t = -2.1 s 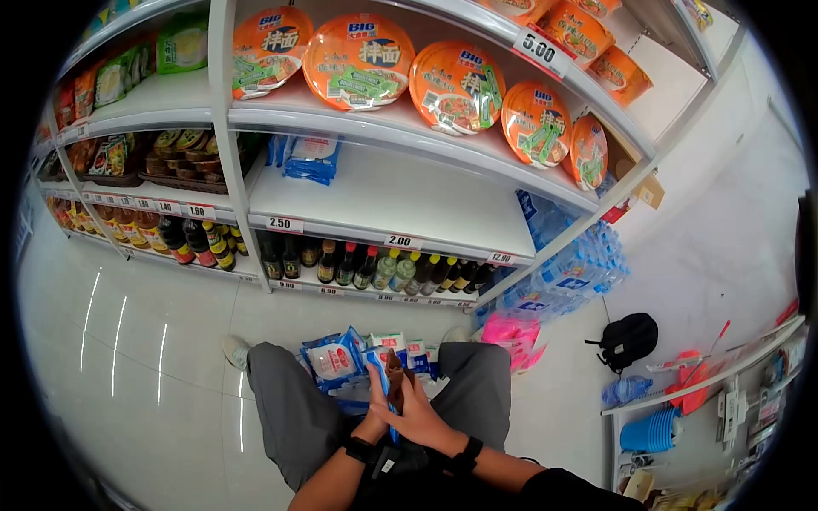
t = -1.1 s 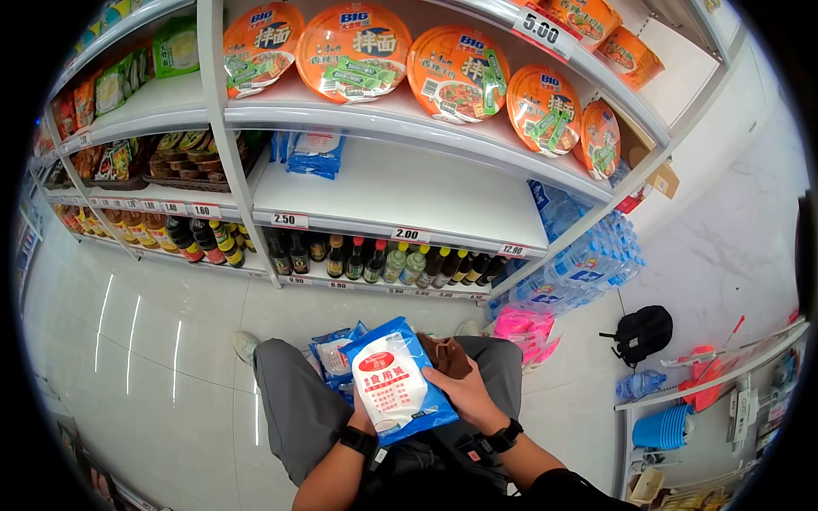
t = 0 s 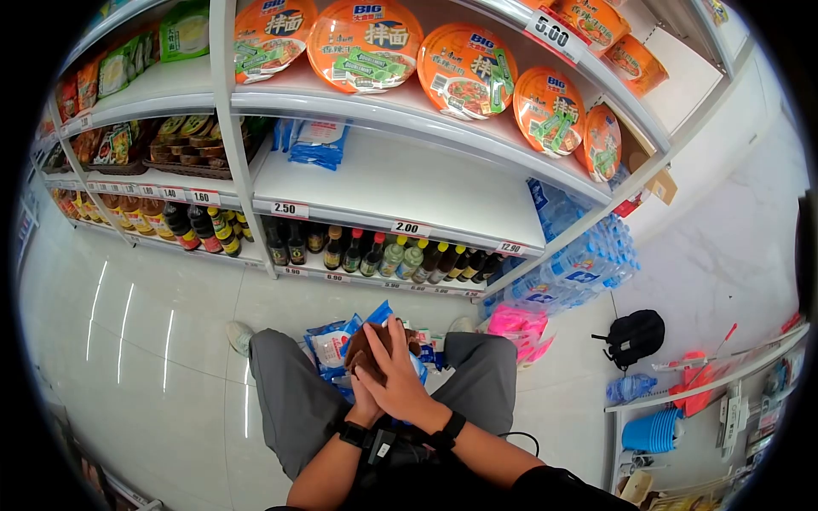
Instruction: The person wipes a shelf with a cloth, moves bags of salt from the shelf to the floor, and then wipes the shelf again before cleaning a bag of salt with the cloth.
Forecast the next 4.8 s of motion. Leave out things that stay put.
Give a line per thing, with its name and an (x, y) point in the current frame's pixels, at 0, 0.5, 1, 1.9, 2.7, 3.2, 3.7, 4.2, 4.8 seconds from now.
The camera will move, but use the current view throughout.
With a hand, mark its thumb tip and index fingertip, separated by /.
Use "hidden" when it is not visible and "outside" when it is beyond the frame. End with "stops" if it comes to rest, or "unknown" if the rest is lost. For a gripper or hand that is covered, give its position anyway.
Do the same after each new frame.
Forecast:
brown cloth: (373, 349) (373, 349) (387, 383) (438, 349) (381, 384) (392, 377) (454, 362) (467, 357) (397, 358)
blue and white salt bag: (387, 347) (366, 371) (373, 362) (369, 366) (368, 362) (372, 359) (413, 350) (397, 354) (392, 343)
left hand: (354, 345)/(384, 326) (342, 350)/(367, 328) (338, 361)/(376, 345) (331, 348)/(364, 331) (339, 370)/(375, 351) (353, 354)/(387, 343) (379, 350)/(400, 342) (358, 343)/(390, 333) (353, 348)/(388, 338)
right hand: (360, 368)/(367, 325) (367, 364)/(368, 328) (386, 420)/(366, 383) (459, 339)/(446, 339) (378, 417)/(364, 385) (390, 408)/(379, 366) (438, 362)/(433, 335) (469, 349)/(461, 328) (391, 409)/(374, 370)

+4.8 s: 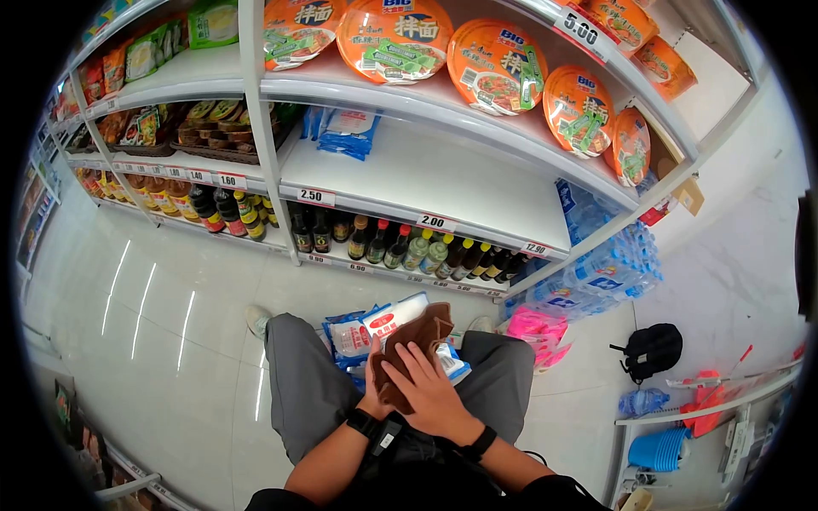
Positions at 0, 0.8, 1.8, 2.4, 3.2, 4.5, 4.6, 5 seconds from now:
brown cloth: (412, 350) (440, 329) (445, 346) (469, 338) (462, 331) (454, 338) (454, 334) (452, 324)
blue and white salt bag: (409, 335) (408, 342) (405, 348) (365, 273) (392, 295) stops
left hand: (369, 337)/(405, 330) (384, 329)/(415, 322) (385, 332)/(383, 332) (355, 275)/(348, 274) (379, 297)/(377, 297) (345, 144)/(343, 138) (354, 141)/(343, 127) (392, 142)/(361, 114)
right hand: (401, 401)/(388, 361) (437, 343)/(446, 316) (435, 355)/(438, 345) (476, 332)/(475, 329) (464, 327)/(463, 327) (457, 332)/(456, 328) (458, 329)/(457, 326) (452, 320)/(450, 317)

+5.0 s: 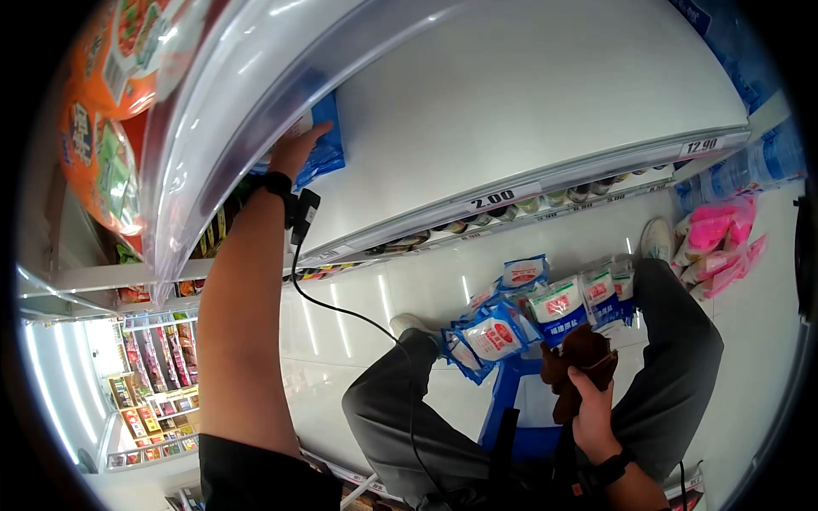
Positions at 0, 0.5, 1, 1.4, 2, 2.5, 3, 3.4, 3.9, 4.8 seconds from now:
brown cloth: (578, 367) (577, 372) (583, 412) (555, 479) (427, 481) (464, 427) (468, 472) (536, 477) (535, 496) (434, 484)
blue and white salt bag: (313, 134) (309, 155) (355, 376) (454, 445) (444, 431) (474, 450) (463, 430) (500, 432) (489, 447) (457, 421)
left hand: (340, 122)/(289, 118) (310, 136)/(309, 142) (304, 413)/(360, 358) (403, 452)/(456, 432) (437, 474)/(450, 441) (446, 444)/(478, 430) (443, 431)/(484, 419) (432, 435)/(472, 401) (425, 432)/(471, 424) (431, 440)/(464, 412)
right hand: (573, 368)/(578, 347) (571, 371)/(577, 349) (587, 417)/(594, 381) (604, 493)/(573, 466) (434, 495)/(408, 478) (464, 444)/(470, 413) (456, 495)/(466, 461) (518, 470)/(522, 445) (516, 499)/(528, 476) (431, 496)/(407, 478)

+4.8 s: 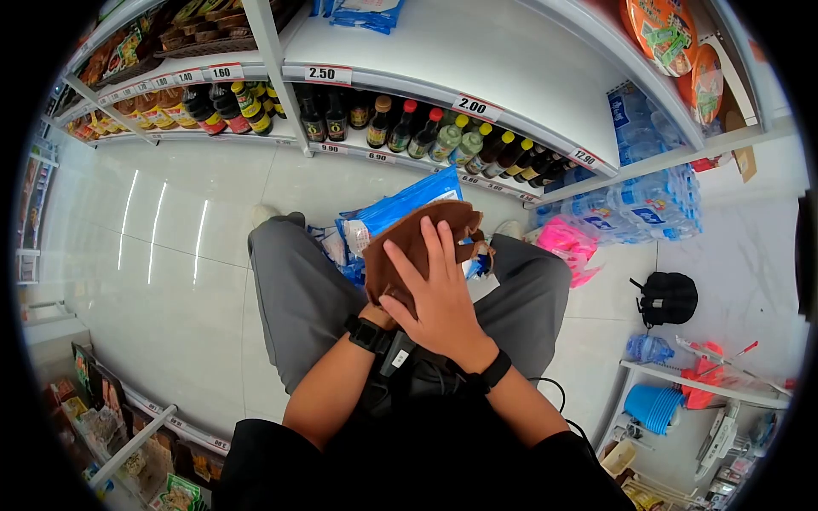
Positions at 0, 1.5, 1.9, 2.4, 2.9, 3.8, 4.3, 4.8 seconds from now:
brown cloth: (419, 253) (445, 242) (455, 277) (475, 252) (481, 250) (438, 243) (435, 240) (409, 255)
blue and white salt bag: (412, 224) (394, 252) (400, 265) (389, 263) (418, 188) (451, 213) (448, 222) (448, 222)
left hand: (390, 231)/(420, 216) (386, 240)/(425, 225) (404, 243)/(442, 238) (445, 226)/(432, 241) (490, 179)/(463, 180) (475, 212)/(465, 205) (483, 221)/(473, 217) (445, 95)/(439, 99)
right hand: (388, 296)/(390, 242) (448, 255)/(459, 230) (464, 255)/(452, 249) (489, 242)/(476, 238) (495, 249)/(485, 246) (446, 244)/(431, 243) (442, 244)/(431, 242) (421, 247)/(414, 243)

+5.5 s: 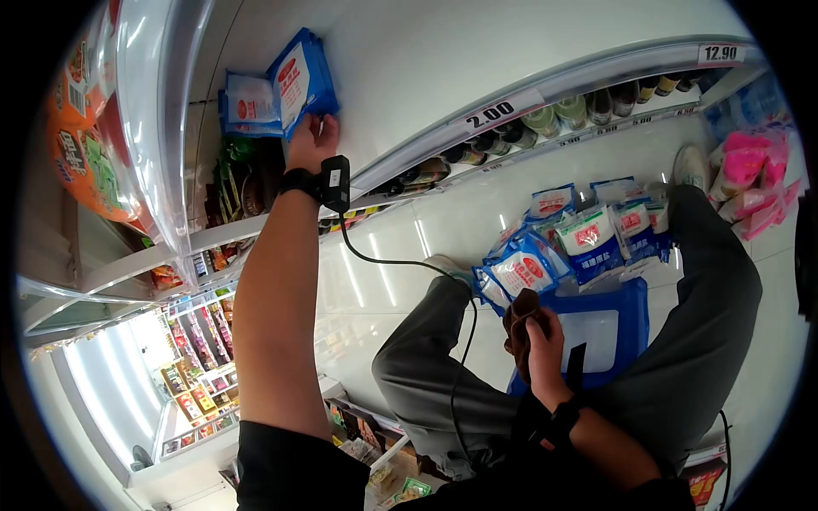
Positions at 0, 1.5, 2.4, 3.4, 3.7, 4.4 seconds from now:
brown cloth: (523, 326) (547, 451) (418, 421) hidden hidden (500, 452)
blue and white salt bag: (299, 82) (481, 423) (474, 389) (465, 377) (490, 401) (474, 398)
left hand: (303, 110)/(311, 112) (414, 423)/(439, 412) (448, 388)/(463, 364) (450, 396)/(450, 360) (485, 414)/(470, 398) (439, 374)/(456, 374)
right hand: (530, 315)/(531, 304) (541, 421)/(539, 382) (449, 460)/(421, 446) (474, 397)/(486, 361) (494, 411)/(503, 376) (482, 453)/(499, 431)

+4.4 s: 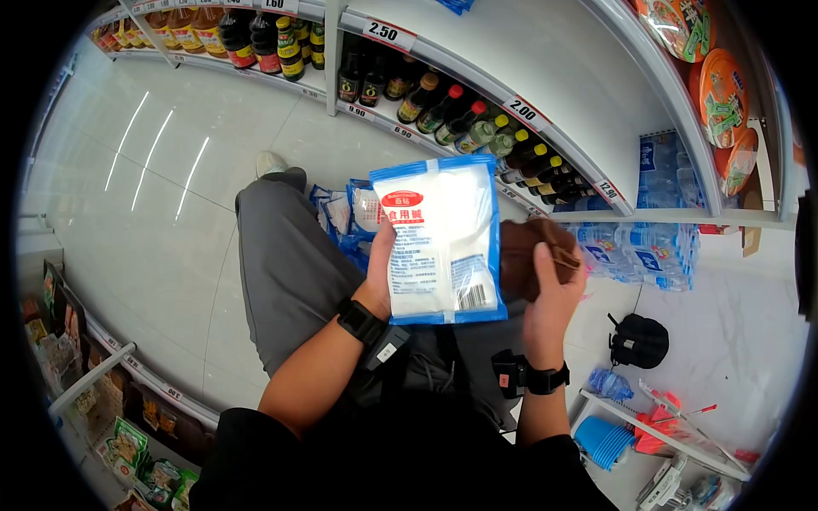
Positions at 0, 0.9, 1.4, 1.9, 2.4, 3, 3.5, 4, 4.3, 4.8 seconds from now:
brown cloth: (533, 257) (455, 220) (427, 250) (497, 258) (495, 263) (502, 264) (527, 264) (525, 254) (525, 249) (521, 242)
blue and white salt bag: (438, 240) (439, 281) (417, 224) (456, 281) (455, 272) (413, 246) (368, 210) (391, 175) (404, 184) (393, 199)
left hand: (393, 208)/(438, 207) (434, 232)/(454, 216) (372, 201)/(436, 195) (468, 287)/(474, 264) (452, 259)/(449, 256) (391, 228)/(393, 227) (348, 197)/(352, 195) (381, 194)/(372, 185) (405, 204)/(394, 192) (403, 219)/(390, 207)
right hand: (542, 242)/(553, 226) (427, 247)/(457, 195) (412, 300)/(418, 248) (482, 262)/(483, 247) (482, 264)/(482, 254) (512, 258)/(512, 249) (548, 257)/(541, 250) (543, 247)/(536, 241) (540, 242)/(534, 237) (534, 237)/(528, 232)

